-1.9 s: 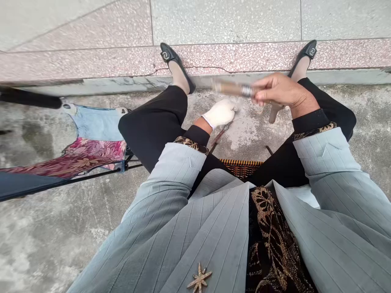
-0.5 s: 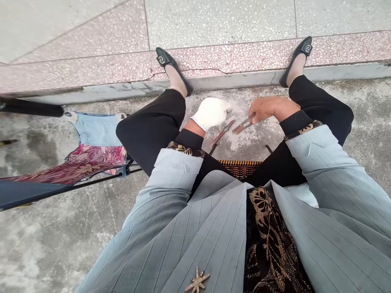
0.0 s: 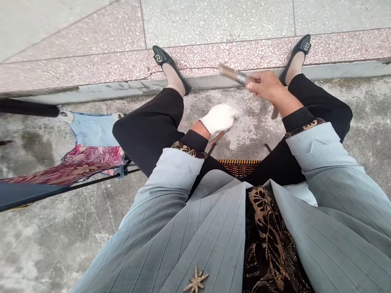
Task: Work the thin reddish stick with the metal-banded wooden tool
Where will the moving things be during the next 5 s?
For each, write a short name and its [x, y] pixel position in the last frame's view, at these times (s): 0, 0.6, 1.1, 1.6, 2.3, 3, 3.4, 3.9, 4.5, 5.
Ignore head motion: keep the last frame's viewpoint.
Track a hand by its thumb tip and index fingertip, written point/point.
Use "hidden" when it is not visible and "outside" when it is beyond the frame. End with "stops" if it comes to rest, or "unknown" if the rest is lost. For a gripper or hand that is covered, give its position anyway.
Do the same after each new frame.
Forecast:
metal-banded wooden tool: [243, 80] [241, 88] [243, 130] [237, 105] [241, 98] [246, 105] [241, 114] [242, 94] [243, 114] [241, 105]
thin reddish stick: [217, 138] [224, 133] [220, 136] [223, 135] [219, 138] stops
left hand: [230, 120]/[234, 124] [225, 115]/[230, 119] [222, 118]/[226, 120] [226, 131]/[227, 135] [230, 125]/[232, 130] [226, 123]/[229, 127] [229, 129]/[230, 131] [228, 127]/[230, 131] [223, 121]/[227, 124] [228, 127]/[229, 129]
right hand: [240, 84]/[247, 88] [244, 96]/[243, 95] [250, 130]/[246, 130] [240, 111]/[240, 111] [245, 106]/[237, 99] [249, 115]/[238, 111] [245, 119]/[245, 117] [243, 101]/[240, 100] [247, 123]/[236, 118] [247, 110]/[245, 108]

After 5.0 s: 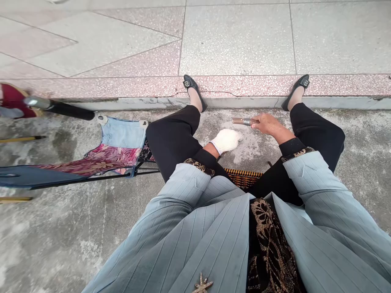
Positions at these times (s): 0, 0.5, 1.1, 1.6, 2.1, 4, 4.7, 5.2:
metal-banded wooden tool: [249, 122] [252, 113] [249, 150] [249, 117] [252, 118] [255, 120] [251, 145] [251, 114]
right hand: [253, 127]/[252, 126] [252, 124]/[245, 121] [254, 149]/[249, 148] [251, 122]/[251, 120] [254, 127]/[247, 125] [254, 127]/[246, 126] [257, 144]/[253, 145] [248, 118]/[246, 116]

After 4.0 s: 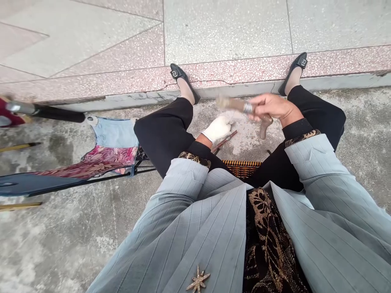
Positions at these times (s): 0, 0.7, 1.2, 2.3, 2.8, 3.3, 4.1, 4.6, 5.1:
metal-banded wooden tool: [249, 107] [248, 134] [245, 101] [245, 103] [244, 123] [247, 100] [245, 114] [244, 114] [246, 106]
thin reddish stick: [225, 140] [227, 144] [229, 144] [219, 148] [224, 140] [227, 143] [226, 143] [220, 147] [226, 144]
left hand: [231, 127]/[234, 131] [225, 125]/[228, 126] [232, 133]/[235, 135] [241, 132]/[239, 133] [238, 115]/[233, 126] [238, 125]/[236, 124] [237, 120]/[237, 125] [239, 128]/[237, 128] [239, 123]/[238, 128]
right hand: [249, 115]/[240, 115] [254, 133]/[250, 134] [242, 106]/[240, 104] [249, 110]/[249, 110] [249, 130]/[242, 127] [250, 106]/[249, 105] [248, 119]/[244, 117] [250, 120]/[250, 118] [247, 115]/[247, 116]

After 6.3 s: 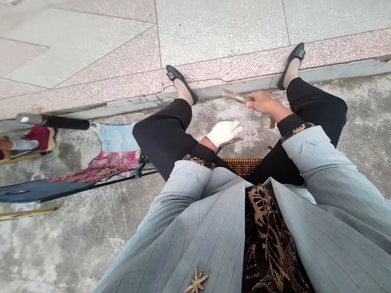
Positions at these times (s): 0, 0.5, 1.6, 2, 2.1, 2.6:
metal-banded wooden tool: [241, 98] [237, 111] [244, 84] [244, 118] [241, 126] [245, 83]
left hand: [241, 127]/[237, 128] [230, 113]/[230, 121] [237, 120]/[235, 125] [235, 123]/[234, 124] [231, 120]/[232, 121] [237, 120]/[236, 125]
right hand: [246, 106]/[245, 105] [240, 119]/[242, 120] [240, 90]/[241, 95] [248, 121]/[249, 120] [248, 129]/[248, 129] [246, 88]/[249, 95]

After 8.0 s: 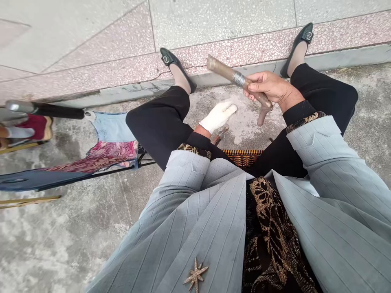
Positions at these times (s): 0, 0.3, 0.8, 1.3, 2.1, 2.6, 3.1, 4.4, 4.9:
metal-banded wooden tool: [240, 80] [243, 86] [245, 93] [245, 95] [245, 122] [236, 71] [242, 70] [247, 107] [250, 106]
thin reddish stick: hidden [217, 140] hidden hidden [216, 132] [219, 125] [222, 118] [220, 124] [219, 123]
right hand: [245, 89]/[245, 91] [244, 92]/[246, 92] [251, 100]/[251, 100] [251, 101]/[251, 100] [253, 124]/[249, 125] [242, 80]/[242, 80] [244, 78]/[242, 85] [255, 106]/[256, 107] [254, 108]/[255, 106]

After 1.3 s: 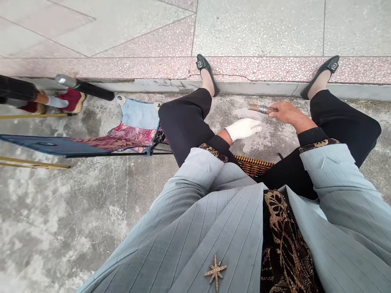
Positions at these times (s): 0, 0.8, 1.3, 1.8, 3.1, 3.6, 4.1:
metal-banded wooden tool: [265, 109] [261, 133] [262, 87] [271, 88] [265, 120] [270, 120] [269, 123]
thin reddish stick: hidden [231, 137] [236, 132] [241, 125] [238, 130] [238, 130] [241, 129]
left hand: [262, 128]/[258, 132] [258, 118]/[256, 122] [262, 111]/[257, 120] [260, 104]/[259, 114] [253, 111]/[252, 118] [251, 103]/[250, 111] [251, 106]/[250, 112]
right hand: [269, 115]/[269, 114] [270, 136]/[264, 136] [266, 95]/[265, 95] [272, 94]/[268, 100] [273, 120]/[273, 121] [273, 122]/[274, 121] [275, 126]/[275, 126]

